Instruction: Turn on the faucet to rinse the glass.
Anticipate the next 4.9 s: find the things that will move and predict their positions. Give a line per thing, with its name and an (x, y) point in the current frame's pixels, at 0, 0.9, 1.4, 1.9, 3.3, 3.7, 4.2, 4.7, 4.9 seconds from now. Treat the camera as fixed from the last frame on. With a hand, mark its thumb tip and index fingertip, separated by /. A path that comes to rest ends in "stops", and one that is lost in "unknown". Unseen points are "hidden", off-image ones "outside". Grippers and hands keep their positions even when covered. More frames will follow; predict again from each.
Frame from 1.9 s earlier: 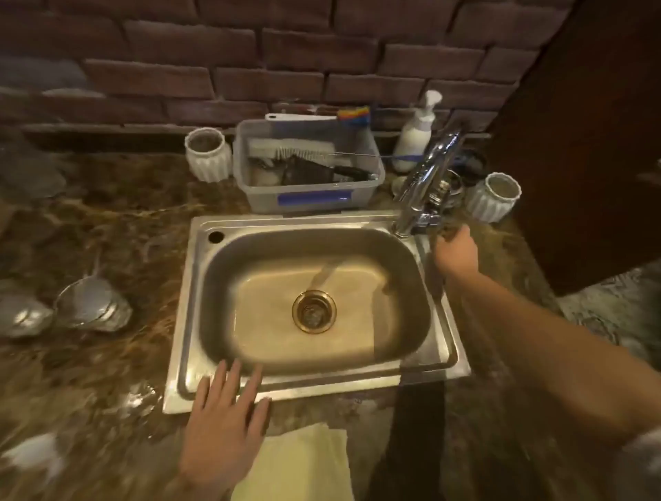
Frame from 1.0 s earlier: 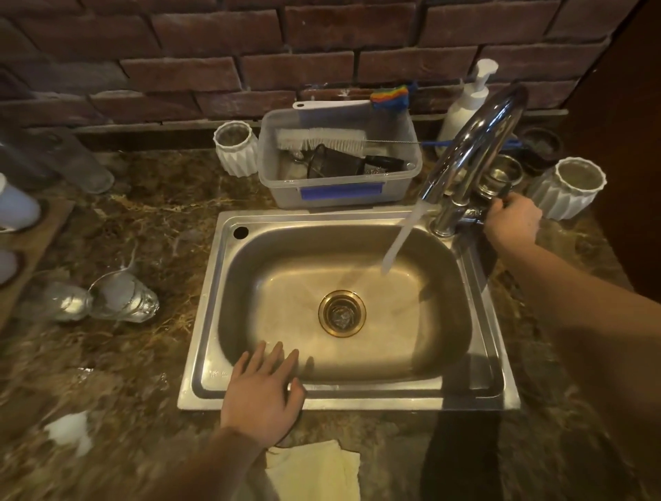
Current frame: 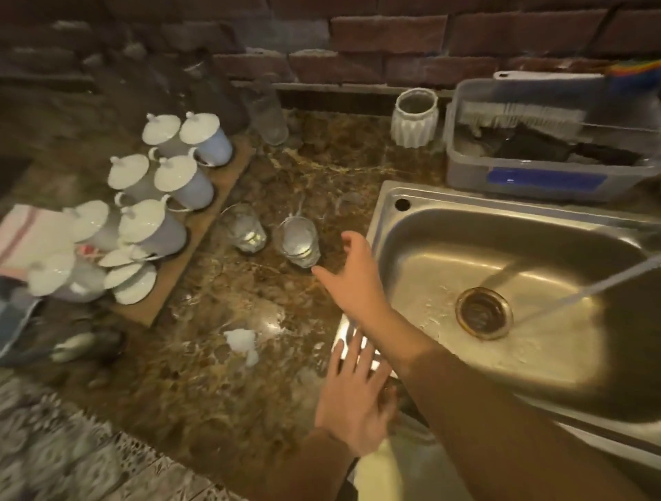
small clear drinking glass: (299, 242) (447, 325) (522, 361) (548, 333) (549, 303) (545, 305) (554, 307) (550, 298) (545, 302)
left hand: (389, 394)/(388, 361) (388, 393)/(387, 357) (528, 395)/(514, 326) (552, 368)/(551, 312) (562, 328)/(572, 284) (571, 332)/(572, 287) (564, 340)/(569, 288) (548, 329)/(560, 273) (550, 343)/(579, 293)
right hand: (313, 266)/(341, 234) (411, 339)/(460, 303) (495, 385)/(538, 342) (536, 363)/(577, 322) (556, 352)/(530, 320) (573, 336)/(538, 316) (545, 348)/(531, 329) (540, 354)/(517, 325) (559, 343)/(533, 322)

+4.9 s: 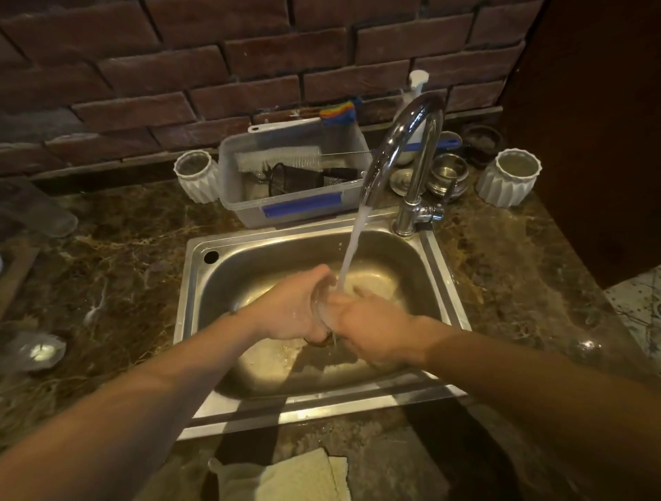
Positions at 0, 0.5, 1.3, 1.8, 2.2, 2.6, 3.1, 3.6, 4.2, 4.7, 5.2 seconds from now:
small clear drinking glass: (323, 305) (321, 298) (320, 291) (317, 301) (324, 284) (330, 285) (317, 278) (305, 297) (339, 275) (336, 281) (342, 276)
left hand: (328, 339)/(338, 290) (321, 333)/(339, 283) (322, 310)/(325, 265) (316, 337)/(333, 292) (326, 313)/(330, 260) (327, 313)/(335, 265) (320, 315)/(340, 280) (308, 337)/(328, 291) (343, 297)/(346, 248) (311, 261)/(347, 268) (314, 251)/(349, 256)
right hand: (344, 334)/(323, 324) (348, 322)/(325, 315) (319, 349)/(297, 323) (320, 328)/(307, 323) (331, 318)/(313, 322) (326, 335)/(308, 319) (351, 314)/(332, 281) (337, 340)/(297, 319) (326, 292)/(313, 289) (318, 290)/(304, 274) (315, 280)/(307, 244)

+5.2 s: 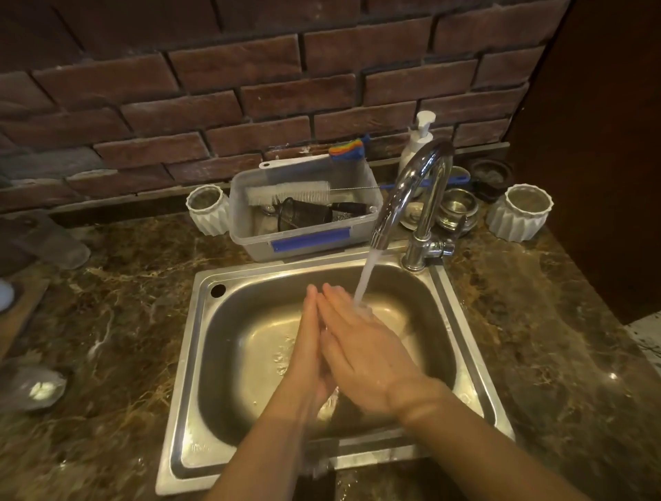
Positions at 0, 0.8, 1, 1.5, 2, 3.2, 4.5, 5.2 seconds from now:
small clear drinking glass: (351, 317) (350, 318) (357, 337) (341, 342) (347, 338) (351, 324) (345, 314) (348, 315)
left hand: (322, 290)/(358, 294) (346, 282)/(378, 303) (359, 278)/(378, 296) (328, 298)/(350, 314) (342, 299)/(365, 315) (345, 295)/(354, 301) (318, 293)/(345, 298) (338, 285)/(368, 294)
right hand: (323, 323)/(316, 283) (358, 327)/(347, 293) (361, 326)/(347, 309) (346, 347)/(322, 299) (358, 334)/(337, 314) (349, 306)/(346, 319) (343, 299)/(345, 301) (357, 346)/(365, 330)

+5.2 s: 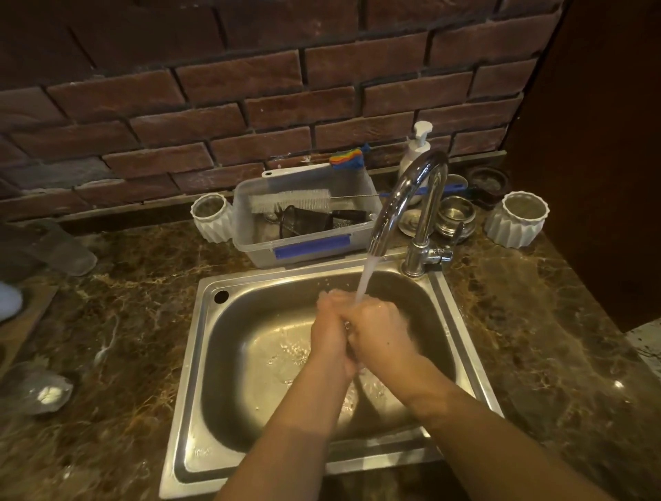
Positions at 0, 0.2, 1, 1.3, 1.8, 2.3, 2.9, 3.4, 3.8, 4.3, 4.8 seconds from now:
small clear drinking glass: (348, 320) (359, 312) (370, 313) (367, 321) (353, 320) (347, 335) (291, 351) (229, 384) (182, 409) (90, 401) (116, 377)
left hand: (338, 290)/(367, 300) (335, 284)/(355, 295) (387, 299)/(366, 297) (363, 322)/(360, 304) (351, 336)/(342, 287) (351, 345)/(349, 320) (317, 377)/(282, 332) (211, 406)/(234, 358) (188, 426)/(176, 383) (119, 412)/(96, 377) (142, 381)/(96, 373)
right hand: (357, 351)/(365, 335) (366, 302)/(366, 282) (378, 315)/(374, 320) (372, 319)/(374, 313) (362, 329)/(351, 309) (370, 336)/(357, 331) (310, 351)/(305, 355) (293, 426)/(298, 411) (281, 462)/(294, 446) (278, 447)/(293, 443) (276, 442)/(291, 453)

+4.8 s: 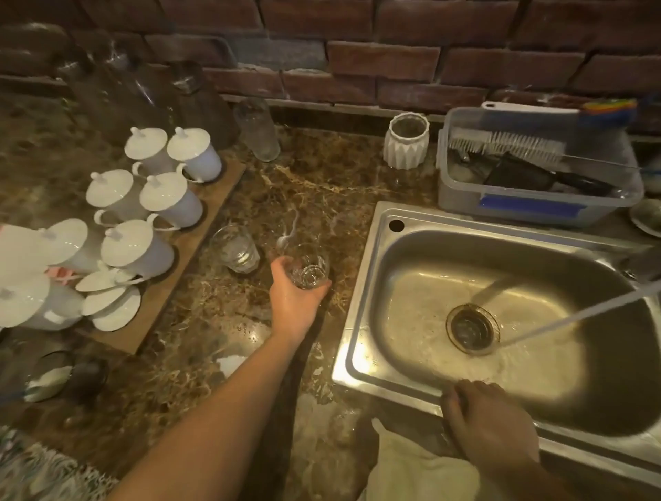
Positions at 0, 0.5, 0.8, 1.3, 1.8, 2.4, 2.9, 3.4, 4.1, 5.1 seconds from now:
small clear drinking glass: (237, 249) (237, 249) (230, 245) (339, 295) (533, 333) (556, 316) (527, 314) (540, 323) (567, 300) (572, 283)
left hand: (331, 279)/(292, 258) (257, 266)/(215, 276) (259, 247)/(218, 246) (382, 314)/(332, 271) (555, 362)/(550, 313) (553, 335)/(563, 303) (544, 340)/(549, 300) (547, 359)/(568, 318) (556, 324)/(581, 269) (609, 291)/(589, 275)
right hand: (448, 384)/(451, 398) (448, 383)/(455, 401) (447, 384)/(452, 393) (451, 387)/(458, 405) (516, 384)/(509, 367) (544, 352)/(522, 325) (542, 342)/(520, 328) (547, 352)/(526, 331) (569, 320)/(548, 313) (563, 301)/(572, 300)

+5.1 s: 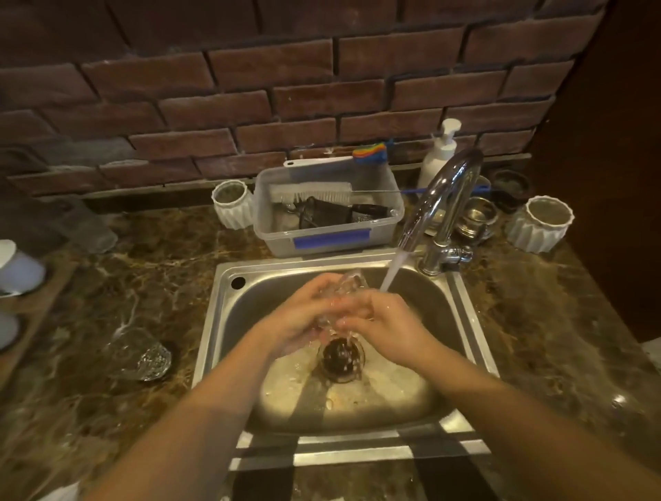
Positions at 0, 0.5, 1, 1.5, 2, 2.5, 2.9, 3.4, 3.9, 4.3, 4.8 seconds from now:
small clear drinking glass: (343, 300) (363, 318) (355, 318) (351, 313) (333, 297) (347, 308) (363, 318) (352, 323) (376, 311) (343, 382) (290, 385)
left hand: (361, 300)/(360, 288) (351, 301)/(365, 320) (354, 309)/(361, 327) (340, 292)/(353, 303) (316, 284)/(329, 298) (338, 304)/(352, 314) (357, 308)/(365, 318) (349, 309)/(352, 319) (372, 281)/(376, 292) (356, 401)/(353, 353) (284, 401)/(294, 353)
right hand: (336, 319)/(337, 316) (346, 320)/(340, 327) (349, 301)/(349, 319) (350, 278)/(343, 301) (347, 270)/(342, 303) (342, 297)/(341, 317) (334, 321)/(341, 326) (354, 365)/(335, 338) (378, 285)/(366, 293) (357, 334)/(338, 345) (343, 417)/(350, 437)

